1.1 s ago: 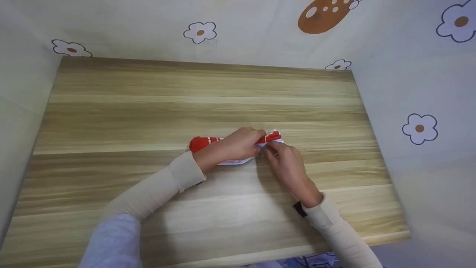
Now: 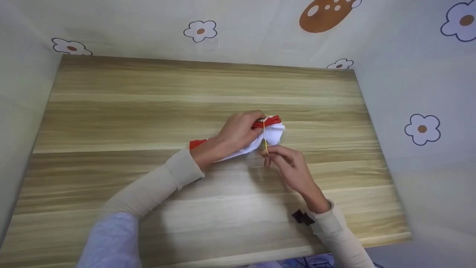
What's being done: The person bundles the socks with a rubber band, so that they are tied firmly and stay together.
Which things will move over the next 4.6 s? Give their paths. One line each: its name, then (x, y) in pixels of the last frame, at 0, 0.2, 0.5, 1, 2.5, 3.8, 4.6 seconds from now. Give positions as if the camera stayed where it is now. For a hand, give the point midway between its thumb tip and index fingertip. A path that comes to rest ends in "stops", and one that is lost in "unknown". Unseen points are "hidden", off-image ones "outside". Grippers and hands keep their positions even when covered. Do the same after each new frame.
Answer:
red and white socks: (242, 143) (240, 139) (240, 138) (241, 138) (241, 148) (244, 157) (246, 156)
yellow rubber band: (265, 137) (263, 137) (260, 142) (259, 143) (264, 146) (275, 149) (272, 148)
left hand: (261, 126) (257, 119) (256, 114) (256, 112) (256, 125) (270, 149) (267, 147)
right hand: (263, 157) (259, 161) (251, 168) (262, 156) (261, 159) (269, 151) (270, 153)

